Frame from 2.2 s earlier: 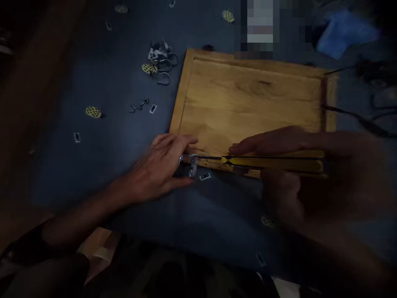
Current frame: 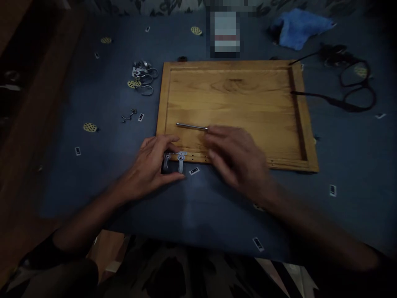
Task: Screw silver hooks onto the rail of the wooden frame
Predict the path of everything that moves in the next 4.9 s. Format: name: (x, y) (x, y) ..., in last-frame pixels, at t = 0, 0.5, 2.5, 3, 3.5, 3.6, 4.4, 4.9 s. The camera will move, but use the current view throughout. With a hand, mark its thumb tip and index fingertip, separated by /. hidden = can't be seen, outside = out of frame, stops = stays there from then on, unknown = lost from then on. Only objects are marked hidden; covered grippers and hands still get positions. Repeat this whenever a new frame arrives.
left hand: (186, 175)/(181, 141) (186, 172)/(181, 137) (162, 245)/(161, 229) (139, 110)/(143, 107) (180, 178)/(186, 139) (178, 174)/(184, 139) (182, 173)/(182, 135) (182, 172)/(180, 136)
right hand: (209, 152)/(200, 140) (193, 173)/(173, 169) (190, 166)/(174, 161) (192, 169)/(174, 165) (192, 170)/(173, 166) (192, 170)/(173, 167) (194, 173)/(176, 166) (197, 174)/(176, 167)

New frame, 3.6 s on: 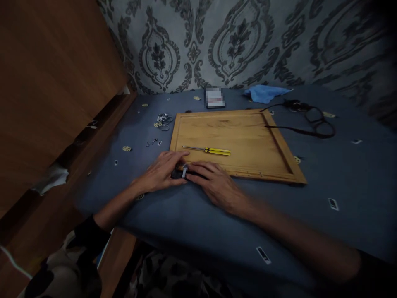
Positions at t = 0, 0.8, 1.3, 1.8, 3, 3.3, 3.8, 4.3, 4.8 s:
left hand: (186, 181)/(190, 154) (189, 180)/(188, 151) (189, 180)/(187, 152) (189, 181)/(186, 153) (170, 153)/(173, 146) (148, 126)/(154, 124) (153, 137)/(155, 137) (155, 138)/(154, 140) (163, 133)/(163, 132)

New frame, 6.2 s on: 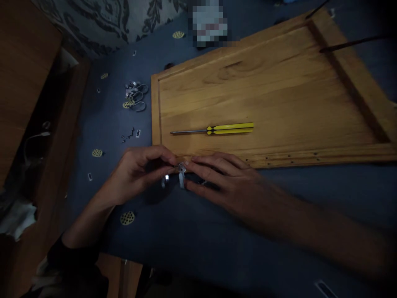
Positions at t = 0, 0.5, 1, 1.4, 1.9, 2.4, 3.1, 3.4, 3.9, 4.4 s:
left hand: (178, 169)/(175, 167) (180, 169)/(181, 169) (180, 170)/(183, 170) (180, 169)/(182, 171) (180, 170)/(183, 172) (184, 195)/(182, 157) (188, 189)/(188, 164) (187, 190)/(183, 156) (186, 189)/(178, 154) (186, 188)/(177, 154)
right hand: (204, 188)/(181, 180) (206, 186)/(183, 182) (205, 186)/(182, 179) (204, 187)/(183, 179) (202, 186)/(183, 179) (202, 187)/(182, 183) (200, 188)/(183, 183) (205, 188)/(183, 185) (205, 188)/(192, 185) (199, 193)/(193, 185)

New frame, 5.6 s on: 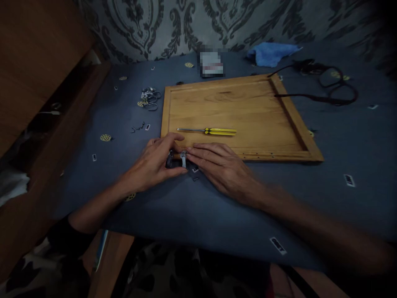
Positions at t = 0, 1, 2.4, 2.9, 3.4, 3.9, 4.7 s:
small dark screw: (195, 179) hidden (181, 151) (184, 150) (185, 151) (184, 152) (184, 155)
left hand: (188, 169)/(185, 142) (194, 187)/(195, 190) (178, 147)/(187, 139) (181, 151)/(192, 143) (183, 152)/(194, 142) (184, 152)/(194, 142) (189, 172)/(188, 146)
right hand: (199, 167)/(182, 158) (199, 168)/(181, 162) (196, 168)/(182, 165) (199, 167)/(184, 164) (194, 169)/(184, 166) stops

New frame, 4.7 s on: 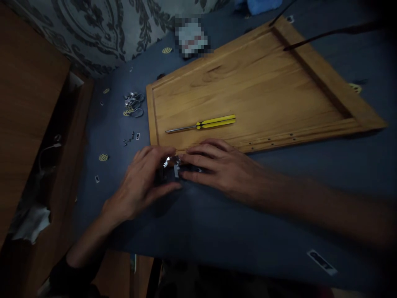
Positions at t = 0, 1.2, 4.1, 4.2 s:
yellow and black screwdriver: (202, 125) (195, 129) hidden (209, 130)
left hand: (183, 183)/(176, 153) (183, 180)/(169, 147) stops
right hand: (191, 176)/(181, 175) (207, 150)/(184, 140) unknown

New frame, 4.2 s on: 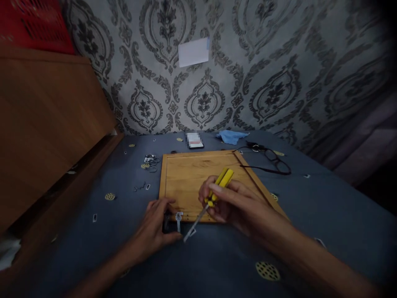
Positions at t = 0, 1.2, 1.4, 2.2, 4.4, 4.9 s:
yellow and black screwdriver: (211, 201) (205, 208) (206, 209) (206, 212) (181, 191) (178, 192)
right hand: (206, 180)/(206, 194) (197, 210)/(197, 207) (196, 211)/(196, 208) (195, 214)/(196, 211) (165, 201)/(175, 198) (167, 201)/(176, 196)

